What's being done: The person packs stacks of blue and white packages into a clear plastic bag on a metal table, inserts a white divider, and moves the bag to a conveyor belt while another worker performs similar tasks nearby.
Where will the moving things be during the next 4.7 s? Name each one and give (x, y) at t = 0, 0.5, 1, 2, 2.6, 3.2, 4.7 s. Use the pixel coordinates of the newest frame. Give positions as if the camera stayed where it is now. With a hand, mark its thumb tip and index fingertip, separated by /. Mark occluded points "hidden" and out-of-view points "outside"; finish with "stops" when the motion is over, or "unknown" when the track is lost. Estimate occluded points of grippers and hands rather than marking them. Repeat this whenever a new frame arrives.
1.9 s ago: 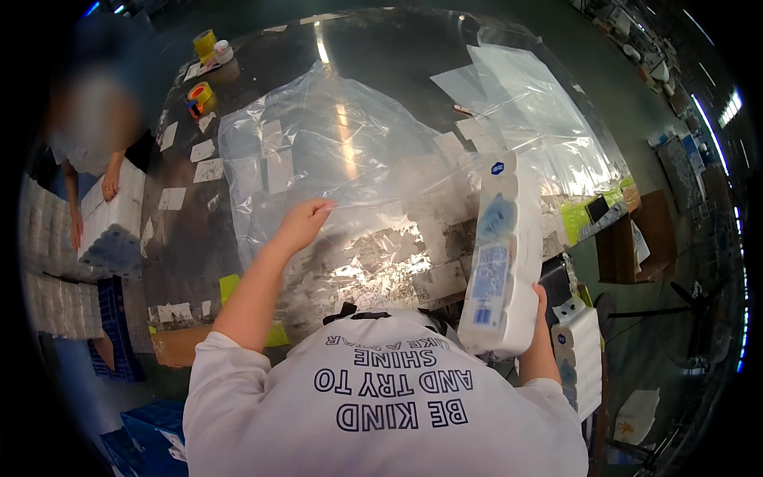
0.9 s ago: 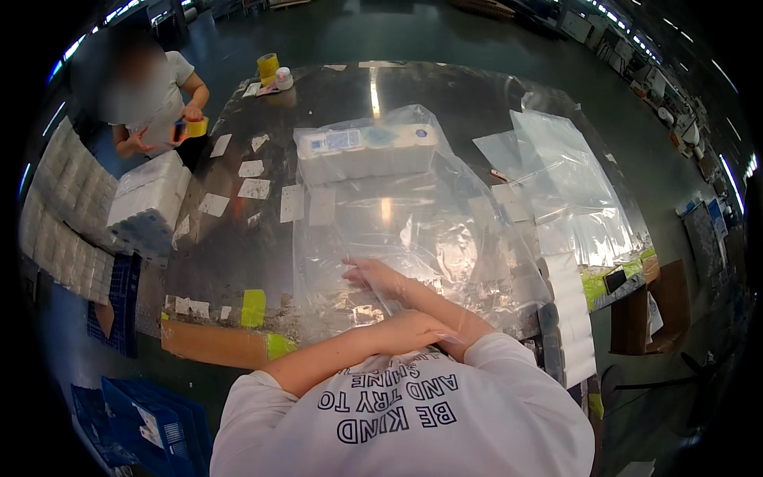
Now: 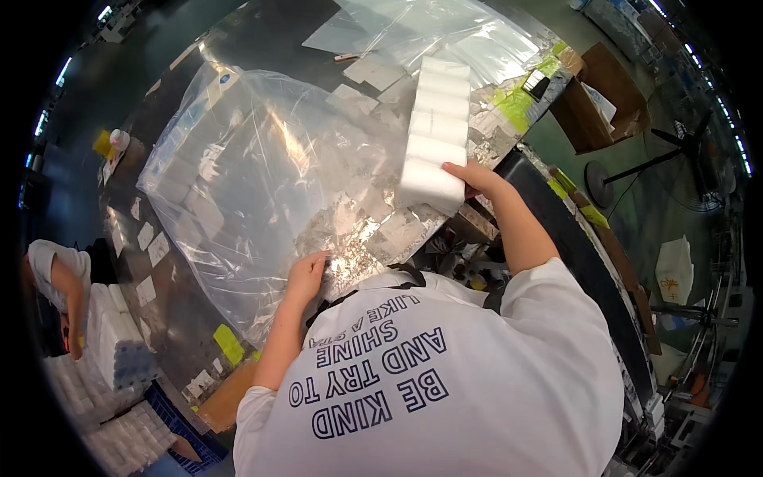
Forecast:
large clear plastic bag: (268, 185) (269, 194) (263, 187) (199, 195) (218, 198) (252, 181) (258, 174)
blue and white tissue roll pack: (438, 134) (433, 156) (429, 187) (349, 260) (205, 149) stops
left hand: (322, 259)/(327, 255) (318, 264)/(322, 257) (318, 263)/(322, 257) (229, 212)/(245, 190) (316, 259)/(327, 243) (318, 251)/(319, 242) (312, 259)/(312, 248)
right hand: (446, 167)/(450, 168) (437, 193)/(441, 189) (447, 207)/(446, 194) (382, 198)/(361, 210) (316, 179)/(313, 161) (407, 204)/(405, 181) (384, 223)/(378, 202)

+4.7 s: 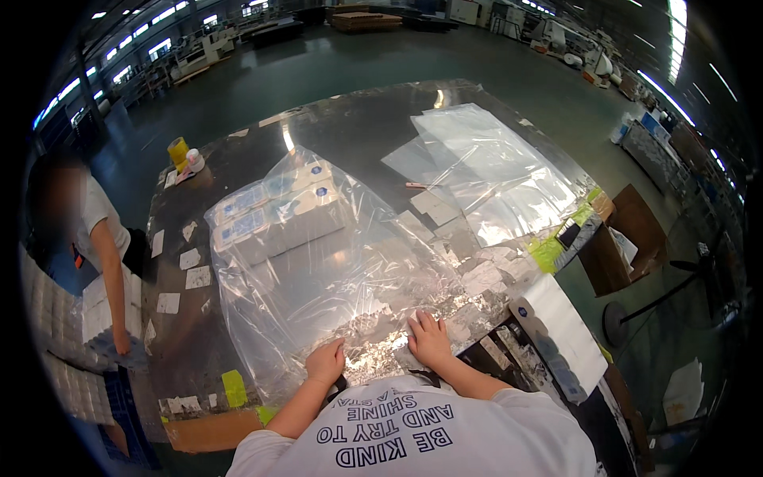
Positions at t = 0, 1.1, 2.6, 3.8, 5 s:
large clear plastic bag: (316, 262) (303, 270) (300, 248) (314, 270) (314, 270)
blue and white tissue roll pack: (558, 337) (475, 275) (400, 332) (293, 243) (293, 243)
left hand: (341, 350)/(343, 341) (335, 350)/(336, 338) (319, 329)/(330, 319) outside unknown
right hand: (412, 338)/(412, 319) (475, 302)/(481, 291) (419, 331)/(402, 332) (395, 329)/(393, 307) (392, 330)/(390, 309)

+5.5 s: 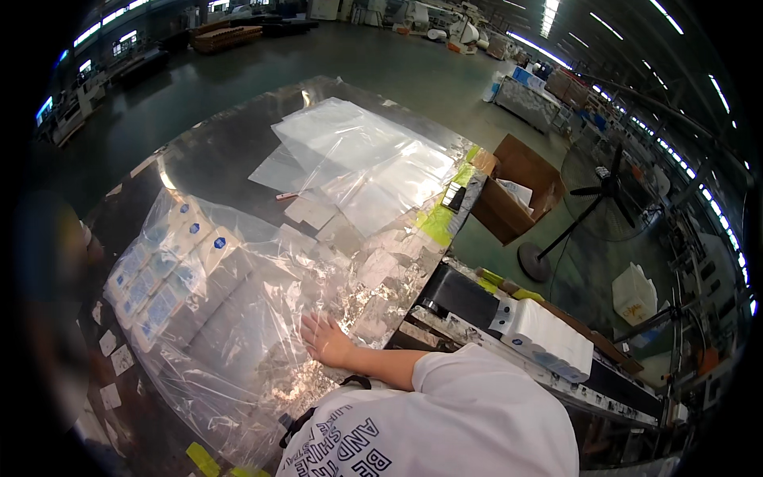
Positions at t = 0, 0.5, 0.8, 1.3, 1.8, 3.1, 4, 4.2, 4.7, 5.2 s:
large clear plastic bag: (221, 316) (221, 316) (221, 316) (221, 316) (214, 310) (196, 337) (210, 313) stops
blue and white tissue roll pack: (545, 339) (545, 339) (545, 339) (421, 275) (377, 317) (205, 317) (207, 323) stops
right hand: (311, 348)/(303, 328) (308, 350)/(299, 329) (345, 345)/(338, 338) (446, 275)/(457, 276) (394, 334)/(388, 325) (248, 327)/(245, 298) (321, 346)/(309, 328) stops

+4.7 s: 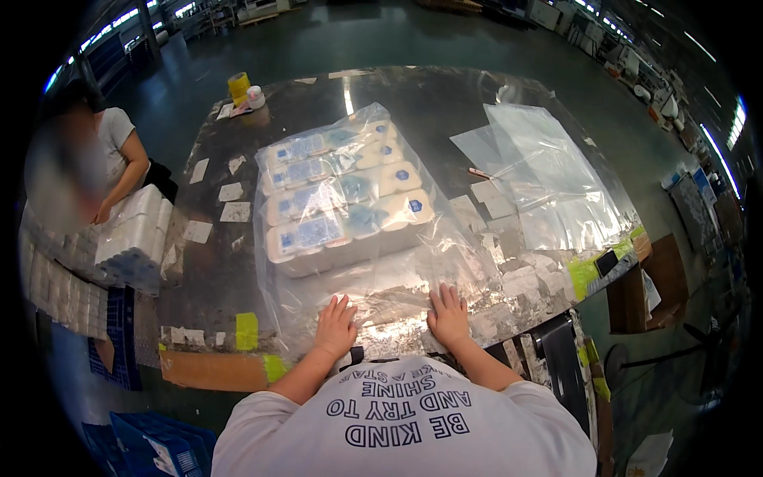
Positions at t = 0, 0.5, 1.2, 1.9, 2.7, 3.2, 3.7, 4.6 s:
blue and white tissue roll pack: hidden outside outside outside outside outside (531, 271) (507, 317)
left hand: (351, 325)/(354, 308) (354, 324)/(357, 308) (350, 322)/(353, 307) (346, 324)/(348, 307) (346, 322)/(348, 306) (344, 323)/(346, 306) (342, 321)/(344, 304) (361, 275)/(364, 279)
right hand: (431, 313)/(434, 292) (434, 311)/(436, 291) (430, 310)/(434, 292) (429, 313)/(431, 294) (430, 313)/(432, 294) (466, 313)/(461, 305) (527, 294)/(536, 279) (534, 342)/(509, 334)

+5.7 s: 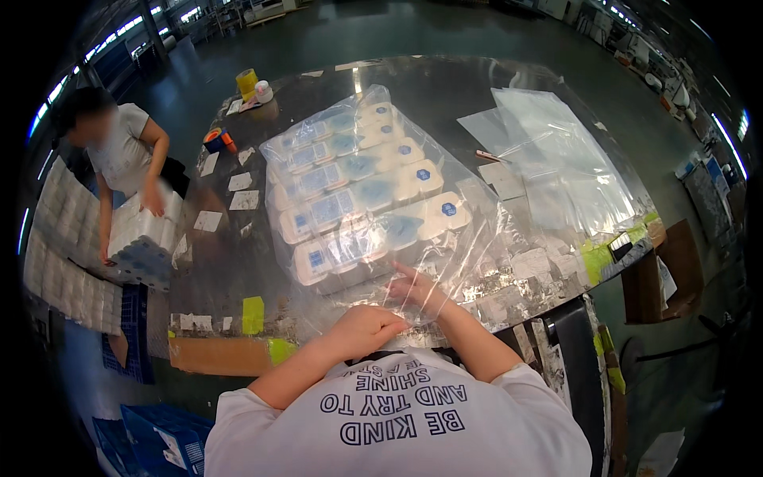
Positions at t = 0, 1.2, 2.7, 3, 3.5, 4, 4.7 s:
large clear plastic bag: (370, 215) (361, 208) (356, 214) (354, 209) (355, 210) (363, 212) (357, 220)
left hand: (402, 328)/(403, 327) (362, 300)/(358, 299) (365, 300)/(362, 297) (365, 299)/(363, 296) (366, 299)/(363, 297) (367, 299)/(365, 297) (354, 304)/(352, 301)
right hand: (397, 285)/(395, 262) (472, 289)/(477, 297) (476, 288)/(480, 294) (477, 287)/(482, 293) (478, 287)/(482, 293) (480, 290)/(484, 297) (517, 266)/(517, 265)

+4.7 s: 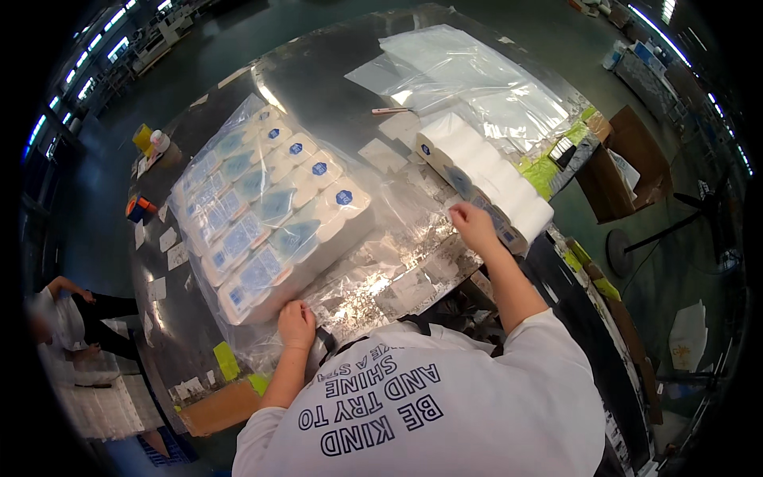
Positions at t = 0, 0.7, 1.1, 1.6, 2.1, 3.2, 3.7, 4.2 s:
large clear plastic bag: (280, 227) (278, 224) (278, 217) (230, 217) (177, 272) (236, 210) (254, 213) (252, 209)
blue and white tissue roll pack: (485, 181) (449, 223) (436, 253) (420, 298) (328, 289) (204, 144) stops
left hand: (307, 310)/(304, 308) (306, 307)/(303, 305) (311, 304)/(307, 303) (235, 237)/(240, 241) (216, 332)/(220, 325) (316, 299)/(315, 300) (300, 309)/(299, 308) (320, 258)/(313, 217)
right hand: (452, 214)/(452, 212) (459, 271)/(471, 243) (460, 289)/(456, 274) (467, 324)/(426, 307) (376, 294)/(359, 288) (261, 195)/(256, 173) (447, 243)/(462, 218) (405, 327)/(410, 302)

